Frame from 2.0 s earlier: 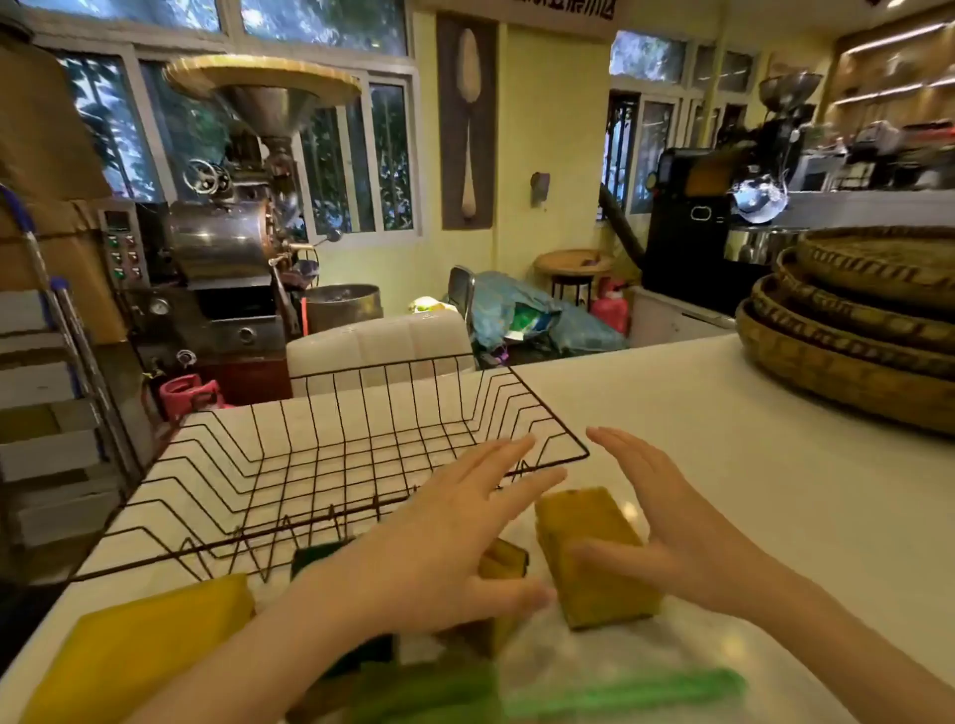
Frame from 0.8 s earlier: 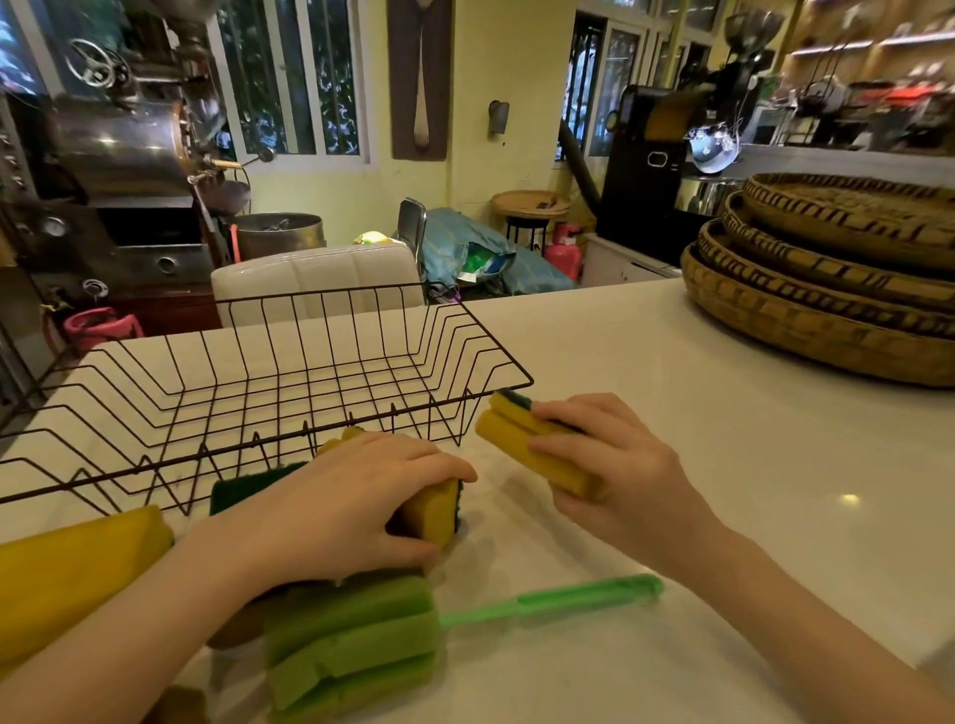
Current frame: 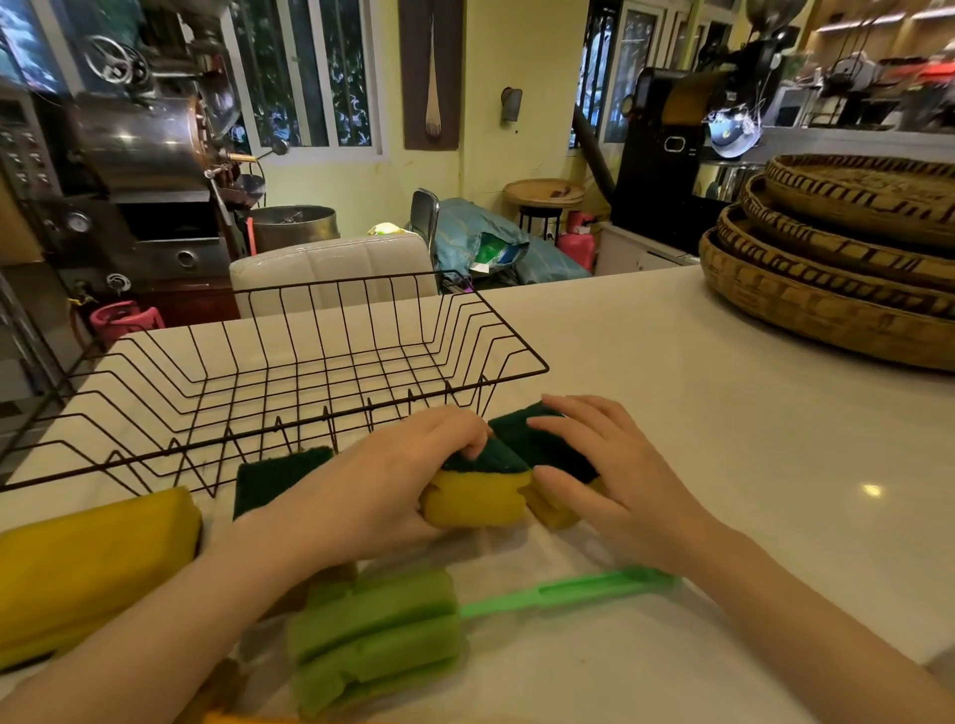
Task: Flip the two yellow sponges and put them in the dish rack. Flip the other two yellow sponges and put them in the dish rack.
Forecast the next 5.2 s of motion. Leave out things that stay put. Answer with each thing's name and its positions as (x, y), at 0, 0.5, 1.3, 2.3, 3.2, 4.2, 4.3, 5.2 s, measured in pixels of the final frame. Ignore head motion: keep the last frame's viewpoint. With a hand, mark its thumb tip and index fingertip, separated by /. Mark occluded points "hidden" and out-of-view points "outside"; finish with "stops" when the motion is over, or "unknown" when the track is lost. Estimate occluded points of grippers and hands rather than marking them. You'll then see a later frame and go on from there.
yellow sponge with green scouring pad: (545, 460) (556, 471) (571, 473) (419, 320) (419, 340) stops
yellow sponge with green scouring pad: (475, 481) (468, 479) (482, 493) (360, 335) (364, 348) (352, 354) stops
yellow sponge with green scouring pad: (90, 575) (90, 575) (90, 575) (90, 575) (90, 575) (90, 575) (90, 575) (21, 568)
left hand: (498, 534)/(492, 477) (494, 539)/(477, 490) (496, 551)/(490, 460) (369, 356)/(376, 311) (377, 370)/(381, 337) (195, 532)/(243, 460) (184, 540)/(220, 486) (78, 582)/(99, 480)
right hand: (536, 465)/(519, 414) (532, 522)/(522, 435) (577, 520)/(542, 443) (414, 346)/(401, 302) (409, 371)/(409, 331) (221, 535)/(181, 453) (224, 581)/(195, 499) (226, 624)/(187, 538)

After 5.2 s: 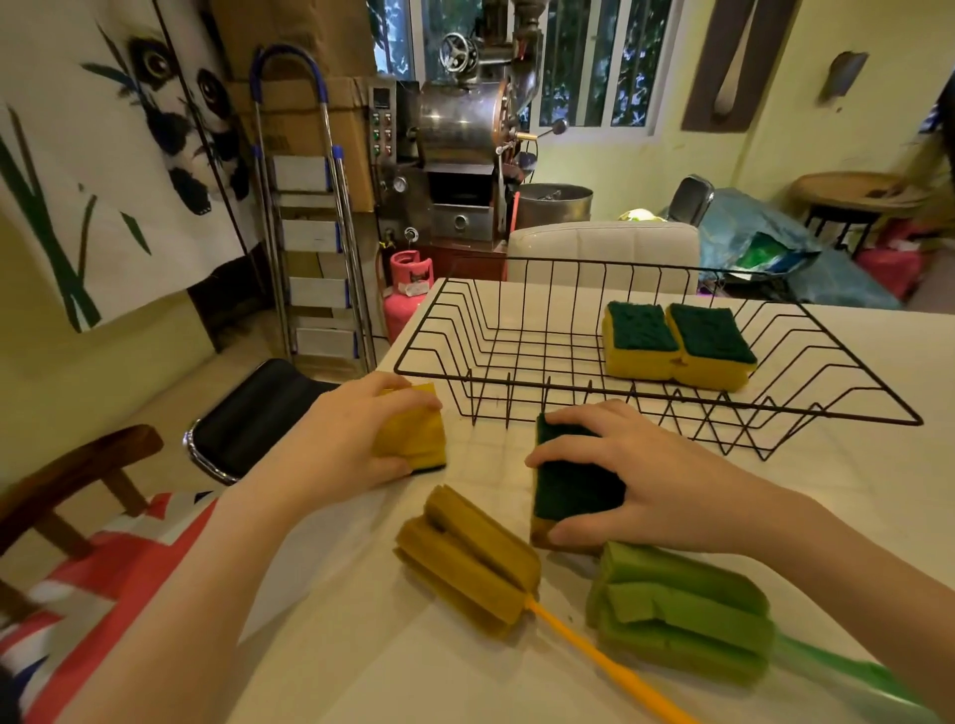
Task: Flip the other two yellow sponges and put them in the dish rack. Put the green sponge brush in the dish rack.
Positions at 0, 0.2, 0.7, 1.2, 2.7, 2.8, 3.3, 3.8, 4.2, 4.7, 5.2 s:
yellow sponge with green scouring pad: (406, 433) (385, 449) (385, 484) (390, 480) (511, 238) (516, 239) (514, 321) stops
yellow sponge with green scouring pad: (577, 481) (579, 479) (576, 479) (572, 484) (619, 242) (605, 243) (574, 322) (575, 334) (573, 335) (582, 332) (582, 332)
left hand: (430, 457)/(454, 389) (423, 452)/(445, 394) (381, 417)/(409, 388) (386, 418)/(405, 413) (519, 280)/(544, 191) (523, 280)/(543, 199) (528, 350)/(537, 304) (532, 349)/(540, 308) (535, 352)/(541, 315) (644, 354)/(640, 266) (727, 690)/(780, 515)
right hand: (540, 541)/(511, 458) (540, 540)/(509, 458) (536, 537)/(505, 455) (532, 534)/(512, 419) (600, 280)/(591, 173) (588, 277)/(583, 184) (557, 335)/(549, 287) (554, 352)/(548, 303) (557, 359)/(553, 315) (617, 338)/(619, 245) (813, 683)/(754, 505)

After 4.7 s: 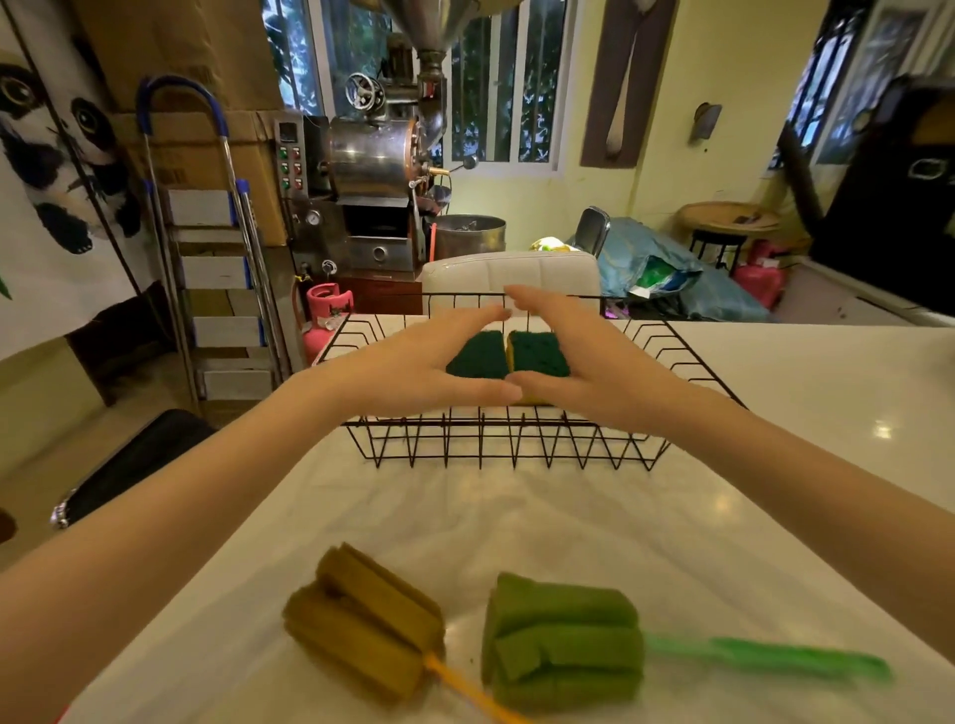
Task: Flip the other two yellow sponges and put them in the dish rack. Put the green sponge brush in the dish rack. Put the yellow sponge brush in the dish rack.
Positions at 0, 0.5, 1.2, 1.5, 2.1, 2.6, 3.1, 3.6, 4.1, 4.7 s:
green sponge brush: (619, 645) (619, 645) (603, 520) (526, 360) (454, 389) (443, 404) (444, 408) (457, 397) stops
yellow sponge brush with orange handle: (406, 645) (406, 645) (406, 645) (406, 645) (406, 645) (406, 645) (406, 645) (406, 645) (415, 631) (457, 453)
left hand: (525, 389)/(521, 303) (613, 717)/(653, 531) (606, 582)/(630, 484) (524, 394)/(545, 314) (443, 403)/(459, 358) (433, 416)/(444, 375) (438, 418)/(455, 368) (472, 493)/(502, 398) (383, 722)/(446, 593) (445, 502)/(469, 419)
right hand: (504, 373)/(500, 284) (689, 692)/(632, 523) (697, 555)/(685, 528) (606, 387)/(598, 365) (519, 397)/(505, 382) (509, 412)/(489, 400) (506, 414)/(492, 402) (479, 478)/(453, 426) outside/(460, 693) (531, 499)/(516, 488)

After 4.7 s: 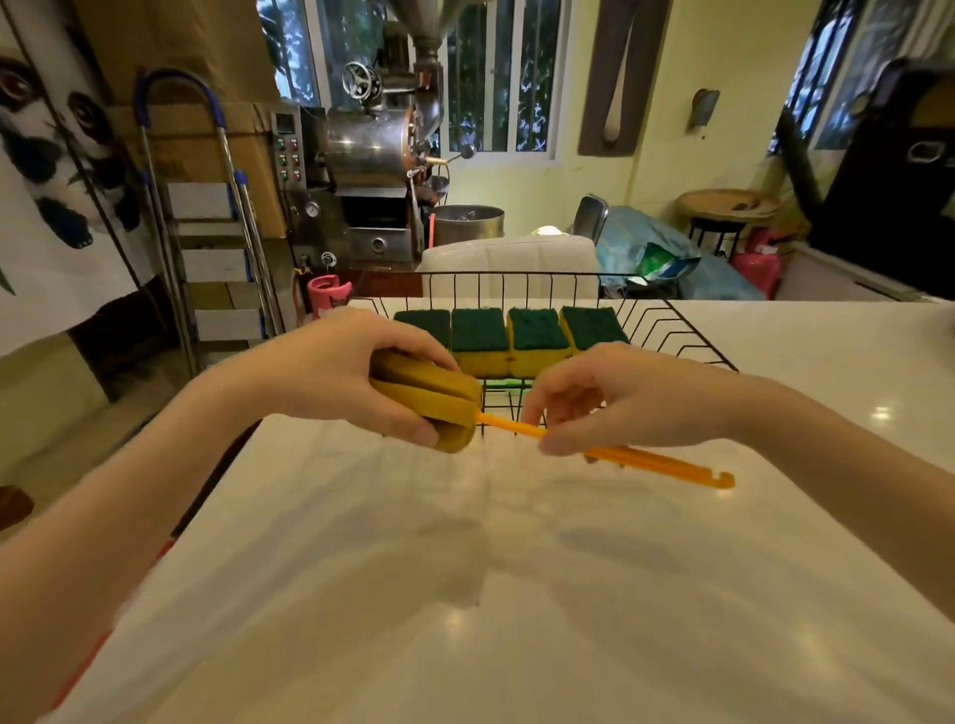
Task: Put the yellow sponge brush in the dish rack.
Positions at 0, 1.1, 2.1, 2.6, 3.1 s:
yellow sponge brush with orange handle: (460, 411) (568, 166) (587, 313) (607, 382) (596, 410)
left hand: (449, 443)/(471, 371) (463, 169)/(492, 194) (478, 336)/(495, 331) (509, 376)/(527, 374) (521, 385)/(524, 399)
right hand: (530, 443)/(516, 435) (553, 227)/(551, 218) (614, 324)/(572, 254) (626, 388)/(602, 352) (614, 410)/(595, 380)

